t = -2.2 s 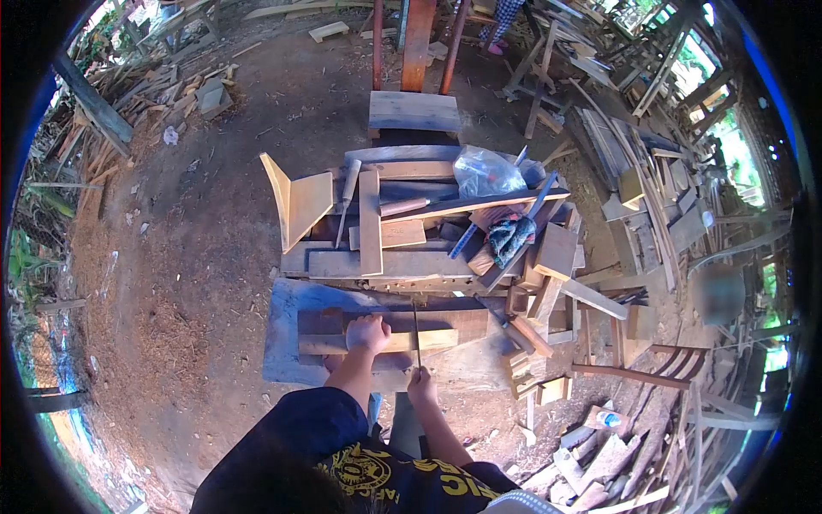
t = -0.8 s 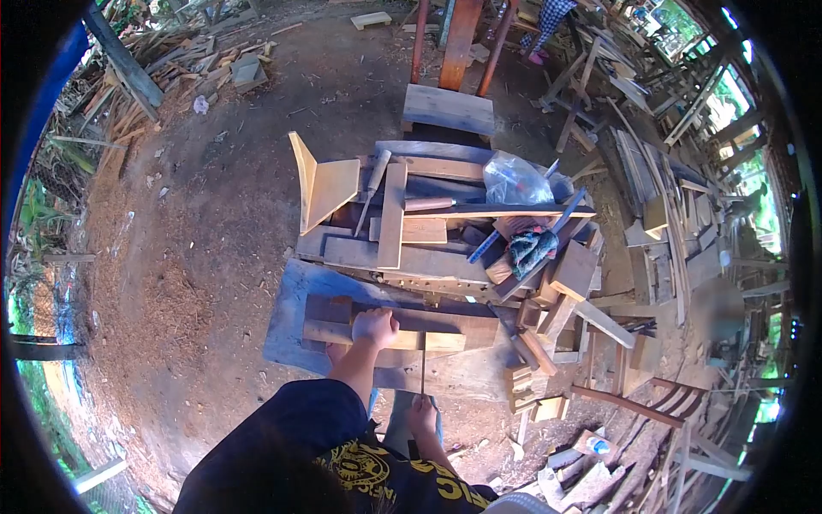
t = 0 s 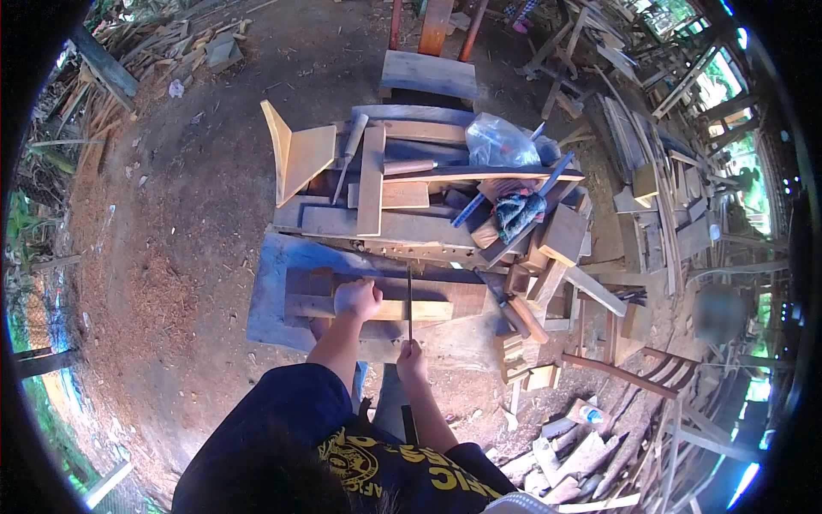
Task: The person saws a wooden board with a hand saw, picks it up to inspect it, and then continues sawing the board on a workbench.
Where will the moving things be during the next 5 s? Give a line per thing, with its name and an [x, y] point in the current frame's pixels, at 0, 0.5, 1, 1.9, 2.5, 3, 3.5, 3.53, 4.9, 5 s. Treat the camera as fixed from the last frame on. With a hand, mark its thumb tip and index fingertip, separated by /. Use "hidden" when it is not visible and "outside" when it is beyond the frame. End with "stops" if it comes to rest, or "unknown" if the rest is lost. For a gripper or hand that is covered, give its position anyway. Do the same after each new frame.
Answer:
hand saw: [410, 312] [410, 308] [410, 313] [410, 306] [413, 334] [414, 336] [411, 313] [410, 308] [411, 310] [411, 339]
right hand: [407, 344]/[405, 344] [408, 339]/[405, 342] [406, 344]/[404, 346] [407, 335]/[407, 338] [411, 358]/[410, 363] [412, 364]/[411, 367] [409, 345]/[410, 350] [409, 343]/[409, 348] [406, 337]/[406, 337] [408, 362]/[408, 364]

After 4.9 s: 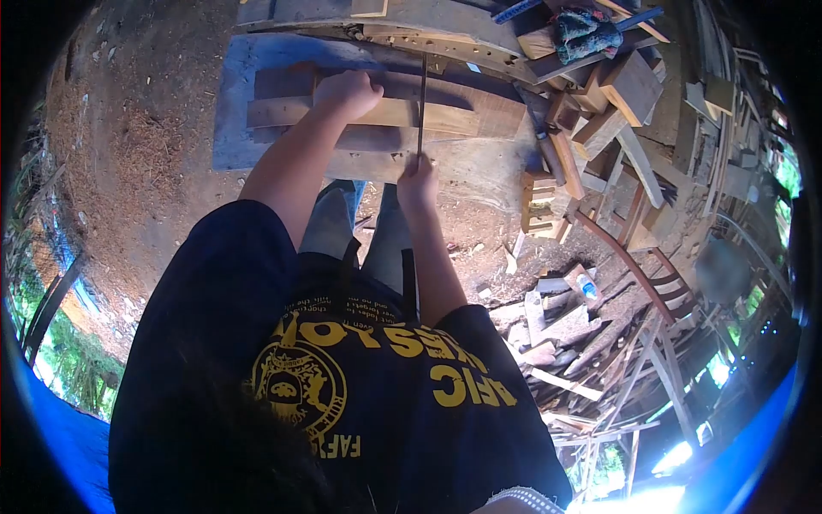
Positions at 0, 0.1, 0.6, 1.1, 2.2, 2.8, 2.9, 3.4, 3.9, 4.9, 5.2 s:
hand saw: [421, 118] [418, 156] [419, 162] [421, 146] [421, 121] [420, 124] [420, 123] [419, 129] [422, 176] [425, 165] [426, 151]
left hand: [376, 88]/[360, 90] [376, 88]/[361, 88] [376, 85]/[360, 90] [377, 84]/[361, 90] [374, 86]/[359, 92] [373, 86]/[359, 93] [374, 89]/[360, 95] [379, 135]/[382, 104] [378, 117]/[384, 100] [372, 125]/[382, 96] [371, 125]/[377, 102]
right hand: [412, 153]/[412, 154] [410, 187]/[411, 188] [412, 200]/[411, 199] [413, 188]/[413, 191] [416, 165]/[415, 165] [412, 167]/[417, 168] [410, 170]/[417, 168] [407, 180]/[420, 171] [409, 232]/[421, 221] [417, 217]/[426, 207] [420, 203]/[430, 192]

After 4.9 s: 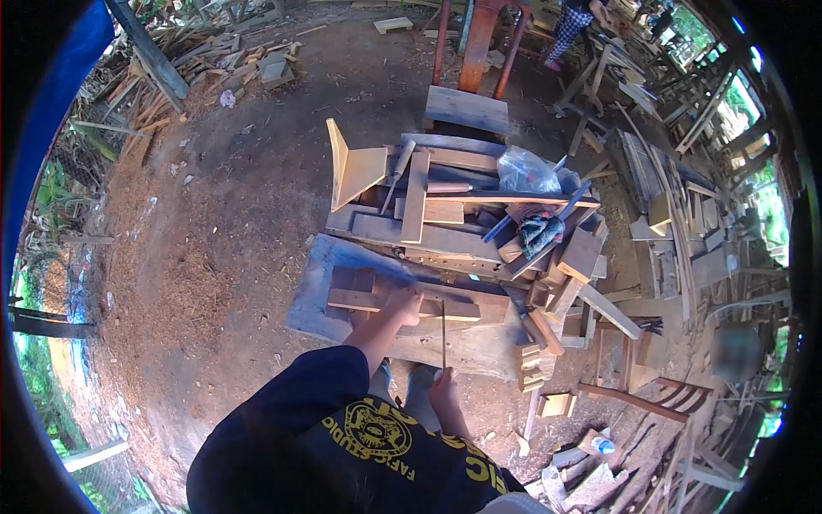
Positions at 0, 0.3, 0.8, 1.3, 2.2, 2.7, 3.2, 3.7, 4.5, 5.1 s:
hand saw: [444, 342] [445, 330] [447, 318] [449, 332] [448, 325] [450, 331] [450, 330] [449, 320] [450, 326] [451, 328]
right hand: [439, 377]/[445, 371] [442, 364]/[448, 358] [444, 348]/[451, 344] [447, 366]/[451, 362] [447, 363]/[451, 360] [448, 365]/[453, 362] [448, 364]/[454, 359] [450, 359]/[455, 351] [447, 367]/[456, 360] [450, 363]/[455, 360]

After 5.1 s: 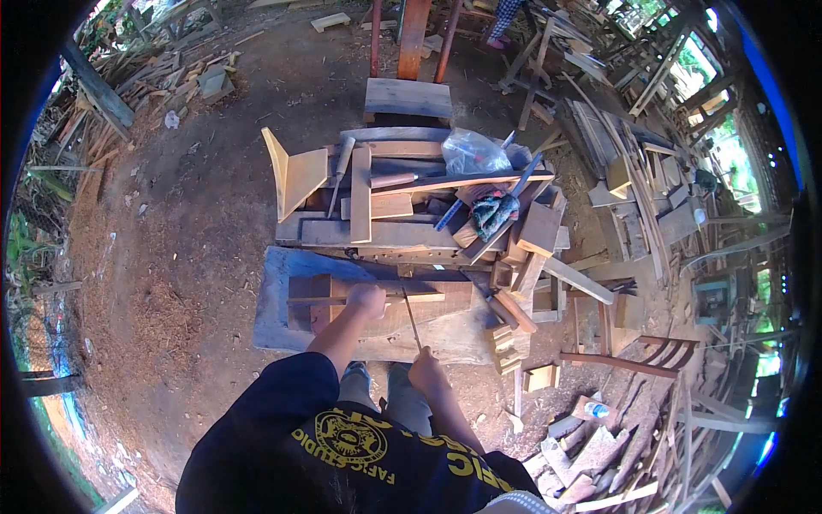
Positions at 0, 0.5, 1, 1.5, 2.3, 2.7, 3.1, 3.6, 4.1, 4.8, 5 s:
hand saw: [414, 324] [412, 321] [413, 320] [411, 318] [405, 328] [405, 327] [403, 315] [402, 308] [403, 311] [405, 335] [403, 316]
right hand: [419, 359]/[424, 356] [416, 358]/[422, 355] [416, 355]/[422, 350] [415, 356]/[423, 348] [403, 359]/[412, 349] [403, 360]/[415, 349] [403, 342]/[410, 332] [402, 339]/[404, 337] [402, 344]/[405, 340] [403, 360]/[405, 358] [403, 348]/[406, 347]

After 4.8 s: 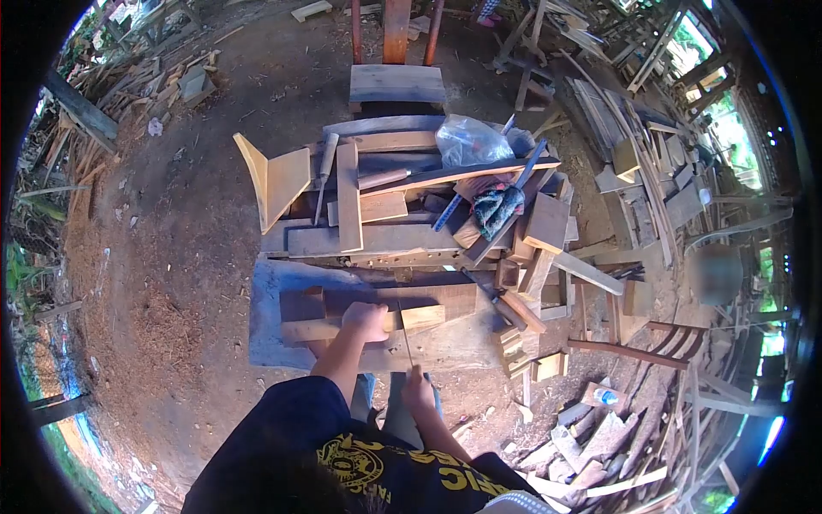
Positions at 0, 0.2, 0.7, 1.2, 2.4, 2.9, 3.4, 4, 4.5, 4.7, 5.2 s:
hand saw: [407, 344] [403, 327] [403, 328] [406, 337] [406, 329] [402, 320] [401, 313] [408, 346] [410, 356] [401, 307] [405, 325]
right hand: [406, 371]/[408, 369] [405, 361]/[409, 359] [405, 362]/[410, 358] [411, 372]/[412, 369] [413, 363]/[415, 359] [406, 354]/[412, 345] [404, 346]/[406, 340] [409, 379]/[411, 373] [413, 382]/[414, 382] [404, 342]/[405, 340] [407, 359]/[410, 352]

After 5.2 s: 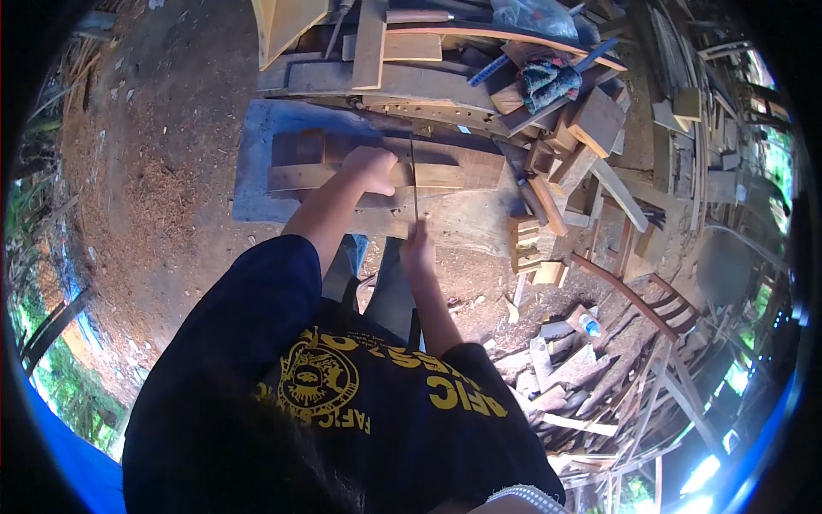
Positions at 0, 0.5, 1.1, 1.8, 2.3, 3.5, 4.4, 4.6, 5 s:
hand saw: [415, 185] [417, 212] [416, 205] [416, 210] [414, 216] [419, 241] [485, 279] [517, 275] [551, 372]
long light wooden board: [365, 175] [364, 174] [367, 175] [366, 174] [365, 174] [365, 175] [360, 176] [378, 184] [429, 224]
left hand: [385, 188]/[386, 171] [384, 188]/[384, 171] [384, 186]/[386, 170] [385, 188]/[384, 171] [384, 187]/[385, 170] [386, 188]/[386, 170] [357, 199]/[355, 166] [367, 206]/[363, 173] [412, 240]/[413, 199]
right hand: [411, 225]/[415, 218] [416, 249]/[417, 245] [415, 242]/[418, 235] [409, 245]/[413, 240] [411, 254]/[414, 248] [421, 281]/[422, 276] [468, 309]/[470, 306] [486, 321]/[491, 310] [495, 364]/[508, 354]

